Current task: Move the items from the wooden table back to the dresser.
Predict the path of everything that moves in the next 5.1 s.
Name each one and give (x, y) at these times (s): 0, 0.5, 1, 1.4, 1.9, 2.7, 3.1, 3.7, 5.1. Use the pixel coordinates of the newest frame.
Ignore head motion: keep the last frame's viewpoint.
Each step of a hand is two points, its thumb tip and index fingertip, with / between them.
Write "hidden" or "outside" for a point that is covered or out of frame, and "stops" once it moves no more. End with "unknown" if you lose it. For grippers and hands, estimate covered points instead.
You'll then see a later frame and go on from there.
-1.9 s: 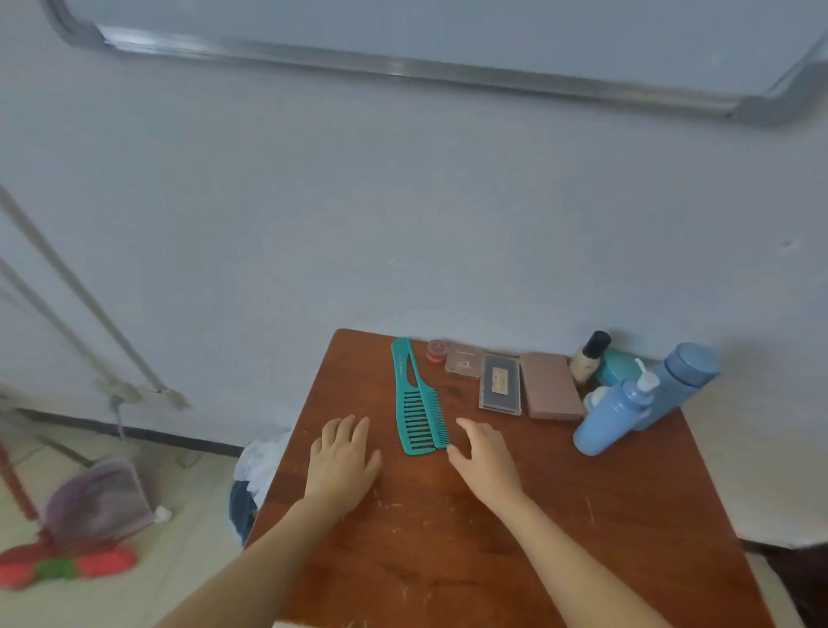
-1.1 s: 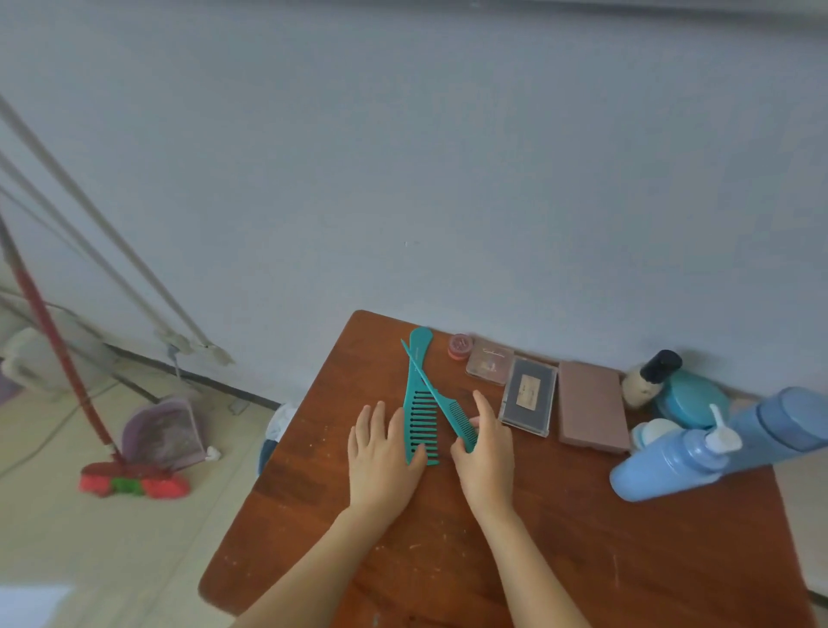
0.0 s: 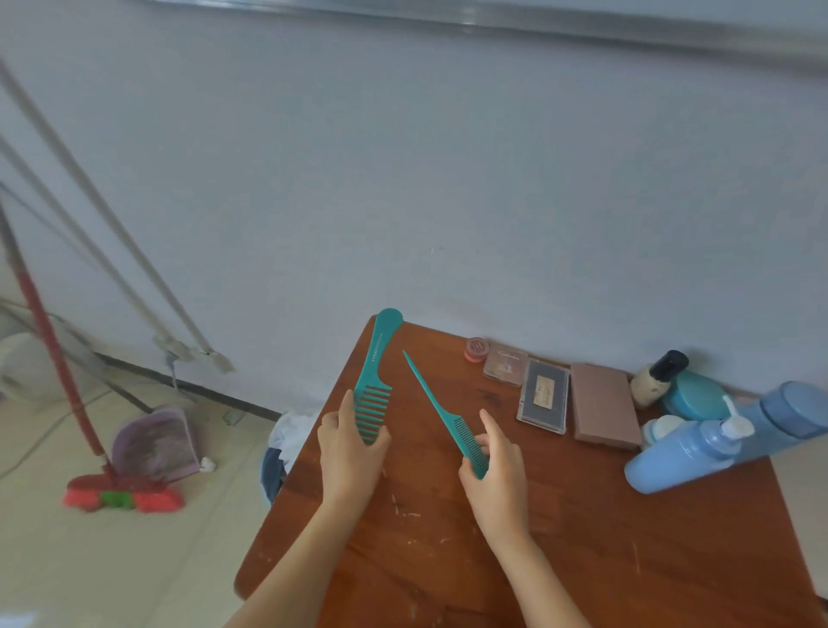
teal wide-tooth comb: (373, 379) (428, 375) outside hidden hidden hidden hidden hidden hidden
teal rat-tail comb: (449, 418) (490, 442) outside hidden hidden hidden hidden hidden hidden
left hand: (384, 419)/(346, 386) (414, 418)/(397, 371) outside outside unknown
right hand: (459, 456)/(480, 405) (489, 487)/(536, 447) outside unknown

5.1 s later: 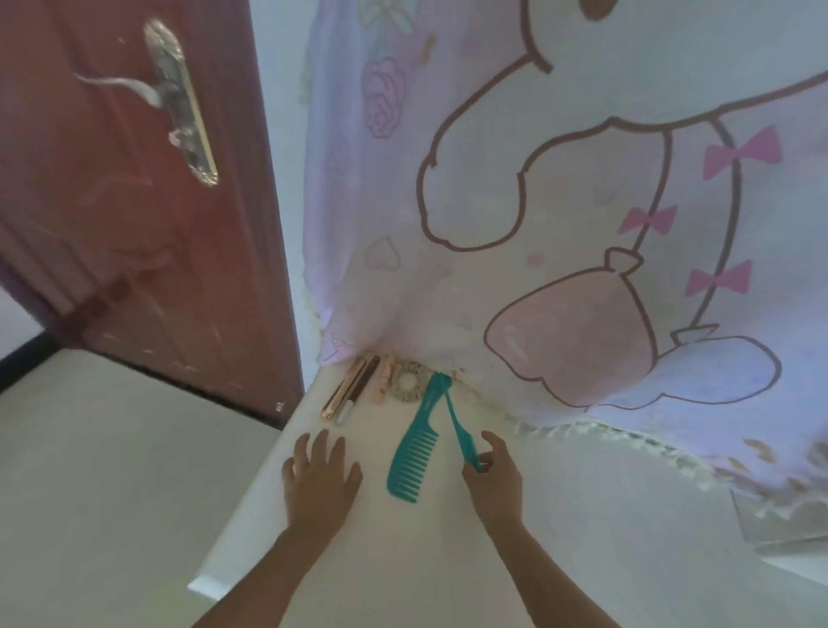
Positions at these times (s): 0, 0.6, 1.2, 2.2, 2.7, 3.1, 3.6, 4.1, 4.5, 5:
teal rat-tail comb: (462, 434) (432, 444) (429, 439) hidden hidden hidden hidden hidden hidden hidden
left hand: (352, 454)/(336, 463) (336, 488)/(322, 479) (334, 485)/(321, 472) unknown
right hand: (468, 466)/(480, 433) (423, 465)/(436, 443) (407, 501)/(410, 475) unknown

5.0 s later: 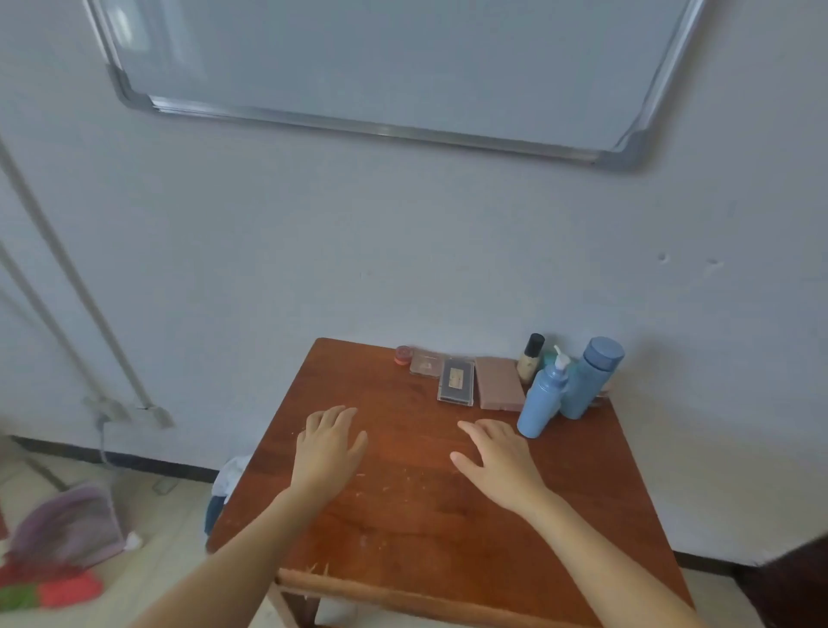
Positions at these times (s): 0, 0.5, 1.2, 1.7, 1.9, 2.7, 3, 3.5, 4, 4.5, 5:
small round red cosmetic pot: (402, 355) (402, 355) (376, 377) (355, 394) (371, 399) outside hidden hidden hidden hidden hidden
small clear square blush compact: (427, 364) (427, 364) (421, 368) (405, 393) (424, 406) outside hidden hidden hidden hidden hidden
left hand: (362, 423)/(354, 399) (380, 384)/(374, 367) (381, 389)/(391, 372) (351, 409)/(358, 386) (368, 411)/(377, 387) outside unknown
right hand: (451, 447)/(457, 415) (431, 397)/(433, 376) (417, 400)/(422, 375) (403, 395)/(397, 367) (420, 411)/(418, 375) outside unknown

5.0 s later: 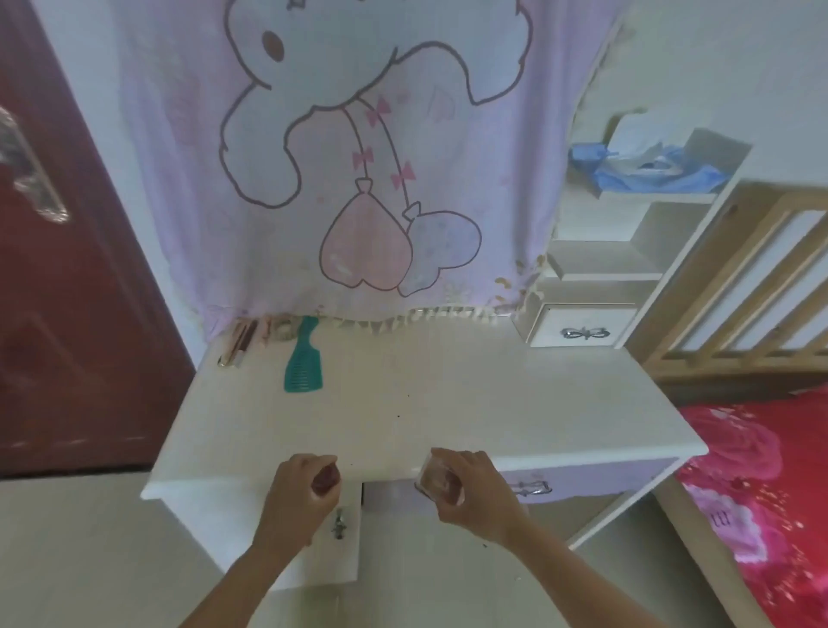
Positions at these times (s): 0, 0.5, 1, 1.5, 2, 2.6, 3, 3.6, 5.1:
small round red cosmetic pot: (325, 479) (330, 363) (327, 337) (324, 333) (324, 333) (324, 333) hidden hidden hidden
small clear square blush compact: (439, 479) (384, 382) (345, 350) (339, 342) (350, 337) (350, 337) hidden hidden hidden
left hand: (336, 486)/(337, 462) (334, 367)/(329, 347) (324, 355)/(324, 339) (310, 328)/(309, 326) (273, 376)/(270, 397) (121, 597)/(68, 604) unknown
right hand: (438, 496)/(428, 443) (388, 384)/(375, 355) (357, 374)/(342, 345) (349, 367)/(335, 339) (353, 412)/(334, 387) (235, 515)/(217, 515) outside unknown

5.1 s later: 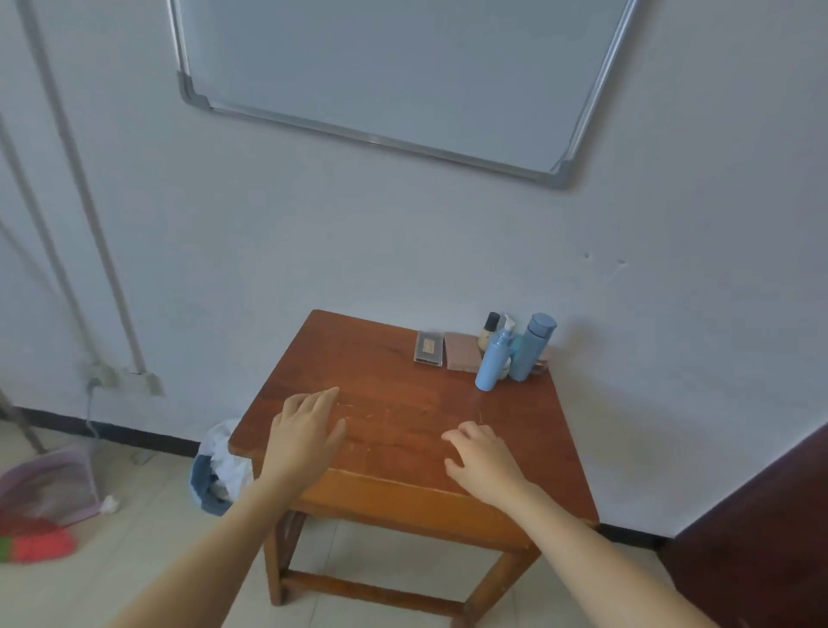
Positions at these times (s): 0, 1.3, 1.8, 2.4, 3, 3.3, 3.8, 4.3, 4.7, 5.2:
black palette with clear lid: (428, 348) (428, 348) (400, 347) (396, 342) (360, 338) (370, 371) outside hidden hidden hidden
dusty pink rectangular case: (462, 352) (460, 341) (429, 342) (437, 344) (415, 356) (425, 431) outside hidden hidden hidden
left hand: (341, 409)/(334, 378) (423, 349)/(426, 341) (395, 344)/(394, 342) (409, 353)/(382, 323) (361, 351)/(349, 316) (363, 386)/(366, 346) outside/(557, 609) unknown
right hand: (444, 451)/(439, 426) (447, 344)/(457, 339) (417, 349)/(433, 331) (426, 361)/(447, 341) (403, 377)/(428, 352) (406, 449)/(449, 428) outside unknown

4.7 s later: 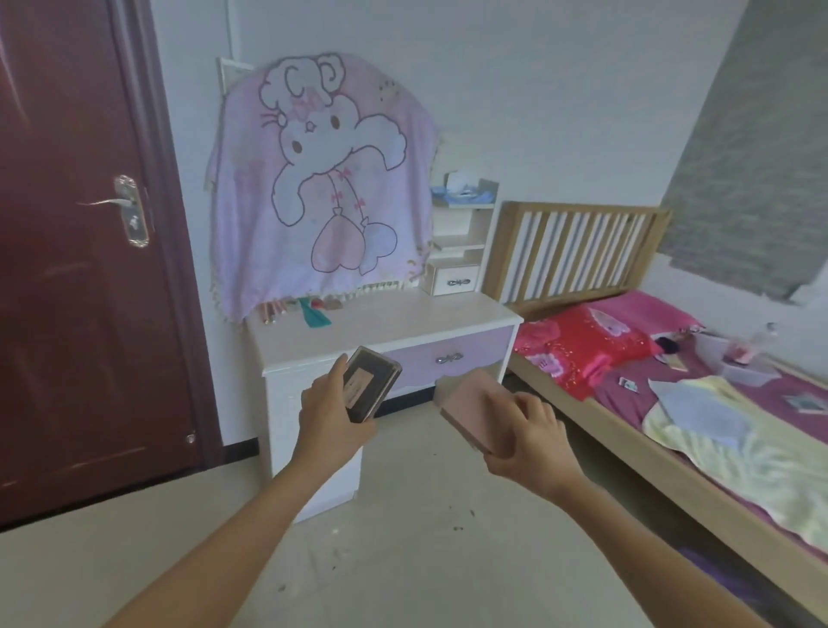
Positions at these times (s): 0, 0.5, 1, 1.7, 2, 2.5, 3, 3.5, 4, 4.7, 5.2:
black palette with clear lid: (366, 383) (359, 347) (403, 311) (377, 306) (366, 297) (352, 304) (354, 299) (354, 299) (354, 299) hidden hidden
dusty pink rectangular case: (480, 410) (451, 349) (486, 311) (423, 296) (407, 277) (391, 283) (371, 282) (374, 277) (385, 273) hidden hidden
left hand: (372, 418)/(343, 352) (363, 366)/(345, 329) (410, 322)/(392, 298) (387, 308)/(369, 301) (376, 300)/(360, 295) (375, 315)/(358, 307) (360, 327)/(350, 322) (356, 316)/(351, 321) (357, 332)/(342, 335) (388, 424)/(352, 469) (252, 537)/(159, 605)
right hand: (484, 451)/(489, 380) (452, 377)/(460, 336) (484, 330)/(489, 302) (423, 315)/(422, 299) (409, 296)/(412, 283) (393, 302)/(393, 293) (364, 298)/(374, 290) (374, 296)/(372, 295) (360, 315)/(349, 315) (337, 381)/(300, 370) (167, 438)/(100, 407)

